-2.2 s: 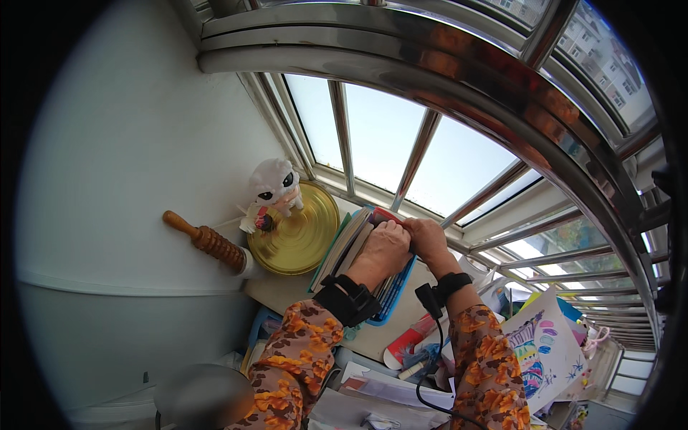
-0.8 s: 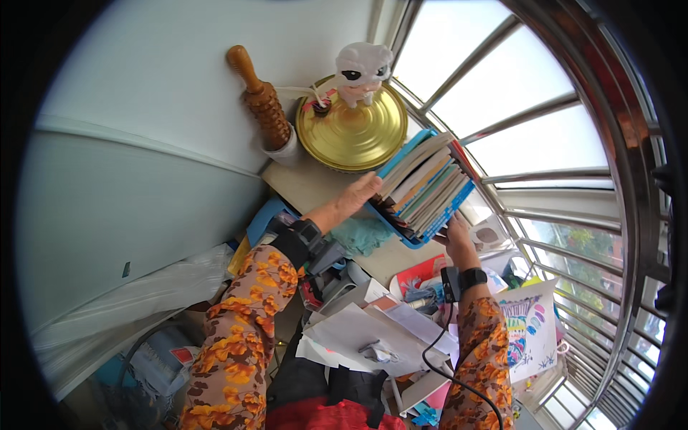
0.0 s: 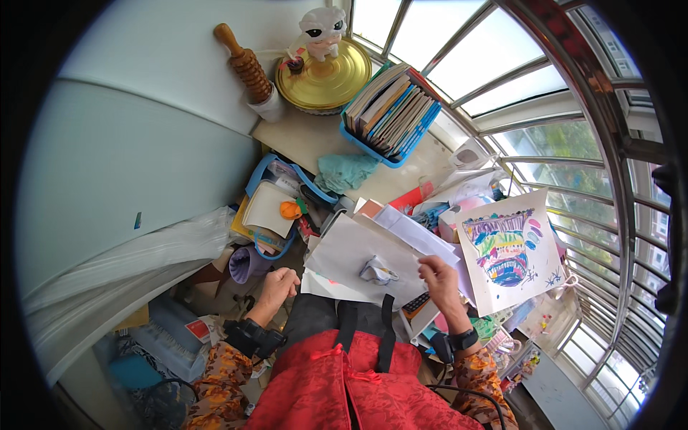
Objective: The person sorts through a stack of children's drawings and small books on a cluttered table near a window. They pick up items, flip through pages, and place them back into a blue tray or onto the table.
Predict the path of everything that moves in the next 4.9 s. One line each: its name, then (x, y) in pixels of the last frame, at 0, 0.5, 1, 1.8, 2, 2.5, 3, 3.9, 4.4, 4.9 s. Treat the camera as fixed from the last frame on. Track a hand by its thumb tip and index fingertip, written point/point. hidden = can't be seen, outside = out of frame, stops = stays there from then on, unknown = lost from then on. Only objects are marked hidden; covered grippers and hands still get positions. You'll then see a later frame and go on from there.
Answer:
crumpled paper scrap: (377, 271) (370, 259) (408, 311) (471, 340) stops
large colorful hat painting: (510, 250) (510, 250) (510, 250) (510, 250) (510, 250) (509, 242) (542, 283) (382, 261) (345, 264) (333, 322)
left hand: (292, 269)/(295, 282) (281, 302)/(287, 306) (277, 302)/(283, 304) (270, 262)/(271, 271) (268, 263)/(269, 271) (251, 272)/(255, 278) (295, 256)/(297, 264) (305, 273)/(321, 255) (266, 276)/(283, 251) (276, 270)/(284, 270)
right hand: (424, 267)/(422, 261) (374, 273)/(367, 264) (409, 311)/(408, 298) (468, 335)/(482, 333) (487, 324)/(499, 320) (516, 276)/(521, 285) (549, 316)/(555, 308) (446, 294)/(445, 275) (425, 288)/(418, 269) (411, 319)/(407, 310)

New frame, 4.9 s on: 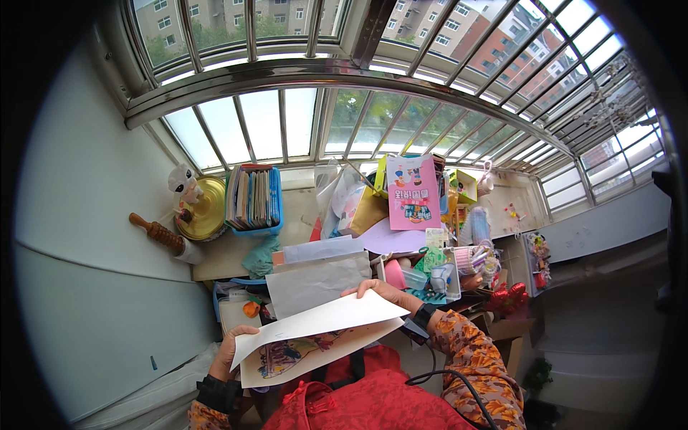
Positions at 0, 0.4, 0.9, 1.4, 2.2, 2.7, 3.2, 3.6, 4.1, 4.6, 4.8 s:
large colorful hat painting: (315, 342) (288, 307) (289, 310) (286, 305) (247, 328) (229, 342) (219, 358) (213, 356) (222, 337) (272, 289) (286, 286)
pink booklet: (413, 192) (415, 192) (412, 192) (462, 172) (414, 182) (402, 202) stops
stack of white paper sheets: (317, 282) (317, 282) (317, 282) (317, 282) (317, 282) (317, 282) (311, 299) (315, 306) (343, 235) (355, 208) (361, 203)
left hand: (252, 333)/(256, 329) (249, 338)/(248, 322) (272, 350)/(264, 334) (273, 350)/(264, 334) (252, 378)/(240, 365) (239, 391)/(224, 381) (232, 404)/(219, 396) (226, 404)/(213, 395) (223, 387)/(214, 376) (247, 333)/(243, 320) (257, 324)/(256, 310)
right hand: (359, 296)/(350, 293) (424, 216)/(424, 213) (425, 206)/(427, 201) (471, 195)/(472, 188) (435, 197)/(436, 192) (353, 261)/(347, 246) (335, 281)/(335, 273) (346, 296)/(345, 291) (382, 218)/(374, 214) (392, 206)/(385, 196) (399, 203)/(392, 191)

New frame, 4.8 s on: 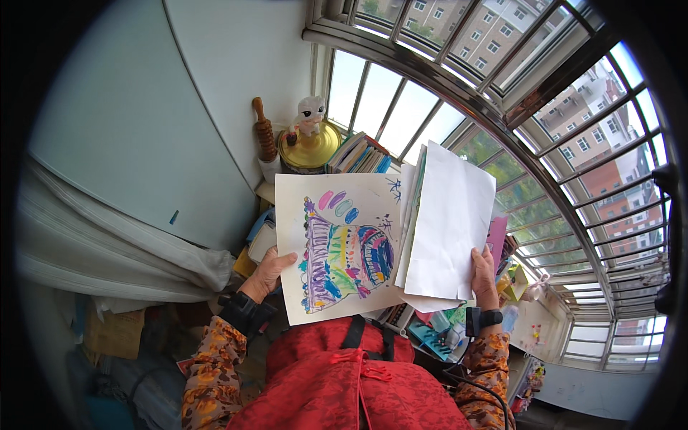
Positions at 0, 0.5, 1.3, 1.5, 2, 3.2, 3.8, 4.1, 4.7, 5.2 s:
large colorful hat painting: (342, 247) (345, 269) (343, 287) (339, 290) (342, 303) (350, 309) (350, 285) (411, 183) (487, 274) (490, 290)
stack of white paper sheets: (448, 226) (392, 240) (388, 231) (425, 224) (385, 249) (368, 250) (372, 232) (389, 221) (477, 293) (473, 307)
left hand: (297, 255)/(304, 246) (316, 255)/(324, 244) (324, 264)/(330, 248) (315, 264)/(322, 249) (316, 262)/(324, 253) (307, 263)/(316, 252) (319, 241)/(324, 228) (331, 229)/(336, 214) (432, 277)/(442, 267) (440, 288)/(448, 285)
right hand: (473, 248)/(472, 236) (441, 231)/(438, 223) (446, 208)/(443, 207) (476, 202)/(473, 200) (435, 213)/(433, 213) (427, 248)/(420, 243) (428, 254)/(423, 240) (444, 249)/(443, 236) (506, 321)/(512, 310) (494, 330)/(496, 325)

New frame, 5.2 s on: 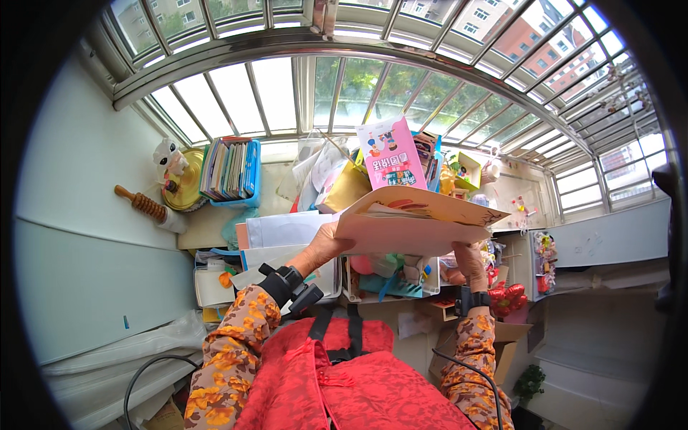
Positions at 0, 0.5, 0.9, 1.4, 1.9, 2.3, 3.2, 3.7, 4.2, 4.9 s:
large colorful hat painting: (419, 206) (418, 208) (414, 194) (359, 163) (351, 181) (349, 218) (397, 207) (391, 203) (380, 196) (372, 203)
stack of white paper sheets: (410, 234) (408, 230) (405, 225) (364, 238) (350, 250) (334, 284) (394, 262) (387, 259) (394, 256) (403, 265)
left hand: (355, 240)/(362, 231) (351, 236)/(354, 227) (349, 232)/(352, 223) (308, 248)/(312, 232) (287, 270)/(297, 258) (274, 291)/(284, 281) (348, 278)/(347, 269) stops
right hand: (455, 242)/(454, 235) (453, 236)/(451, 229) (456, 230)/(454, 222) (427, 238)/(421, 223) (406, 258)/(404, 243) (383, 298)/(384, 286) (438, 272)/(447, 257) (408, 250)/(413, 222) (430, 226)/(431, 226) (484, 255)/(486, 251)

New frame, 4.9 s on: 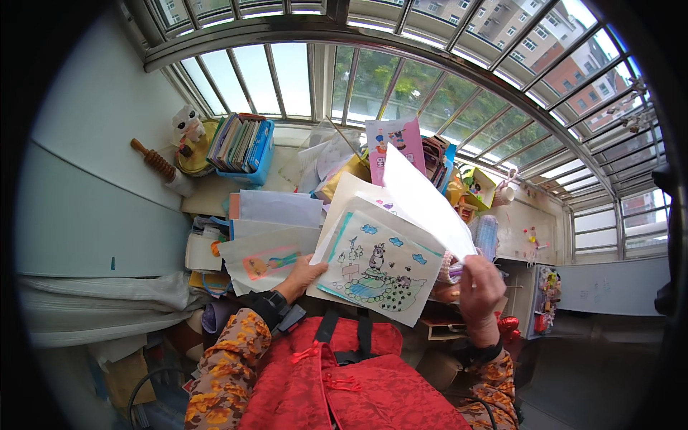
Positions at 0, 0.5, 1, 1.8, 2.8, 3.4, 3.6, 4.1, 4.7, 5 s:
large colorful hat painting: (368, 198) (390, 202) (388, 201) (376, 195) (382, 200) (372, 198) (372, 191) (296, 177) (246, 181) (232, 175)
stack of white paper sheets: (382, 263) (383, 252) (380, 258) (377, 260) (382, 262) (373, 260) (373, 254) (317, 245) (260, 247) (236, 243)
left hand: (327, 265)/(327, 259) (326, 260)/(326, 258) (325, 258)/(326, 257) (313, 249)/(329, 257) (322, 254)/(334, 257) (336, 272)/(341, 266) (333, 271)/(340, 261) (268, 273)/(274, 259) (198, 285)/(212, 271) (211, 290)/(221, 265)
right hand: (467, 267)/(469, 263) (389, 308)/(387, 303) (397, 267)/(404, 247) (402, 237)/(411, 232) (403, 230)/(406, 225) (394, 223)/(399, 215) (402, 222)/(407, 200) (378, 216)/(373, 208) (319, 228)/(317, 216) (292, 236)/(293, 224)

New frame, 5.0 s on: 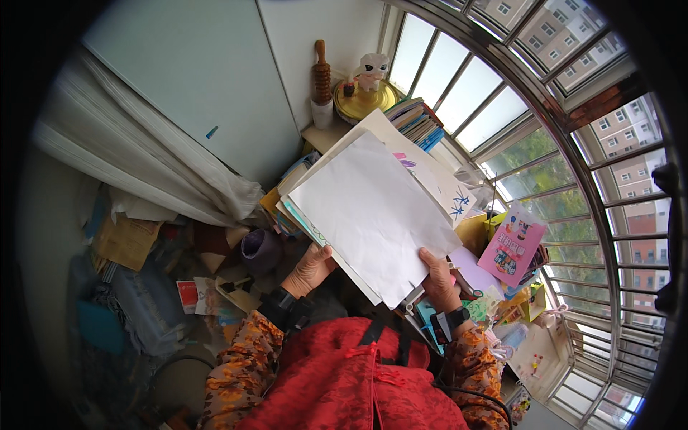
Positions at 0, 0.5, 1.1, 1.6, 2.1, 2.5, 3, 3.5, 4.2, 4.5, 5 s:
large colorful hat painting: (415, 161) (405, 152) (397, 168) (389, 164) (387, 170) (302, 164) (284, 160) (302, 139) (297, 142) (338, 147) (398, 179)
stack of white paper sheets: (371, 218) (361, 210) (352, 219) (346, 215) (339, 218) (267, 215) (248, 208) (260, 180) (257, 189) (296, 189) (318, 210)
drawing of pink-haired girl: (365, 246) (365, 246) (365, 246) (365, 246) (365, 246) (365, 246) (365, 246) (368, 244) (390, 218) (441, 168) (352, 214)
left hand: (327, 246)/(341, 226) (334, 231)/(336, 220) (320, 238)/(329, 230) (321, 240)/(320, 223) (315, 239)/(313, 226) (244, 239)/(243, 228) (224, 234)/(223, 225) (233, 201)/(232, 193) (237, 215)/(233, 203) (277, 213)/(274, 200) (328, 223)/(333, 218)
right hand: (420, 249)/(421, 238) (409, 245)/(414, 229) (407, 241)/(408, 230) (406, 236)/(403, 226) (400, 232)/(399, 225) (413, 222)/(414, 215) (381, 245)/(387, 225) (378, 248)/(383, 225) (417, 229)/(419, 221) (471, 186)/(469, 178) (382, 211)/(381, 204)

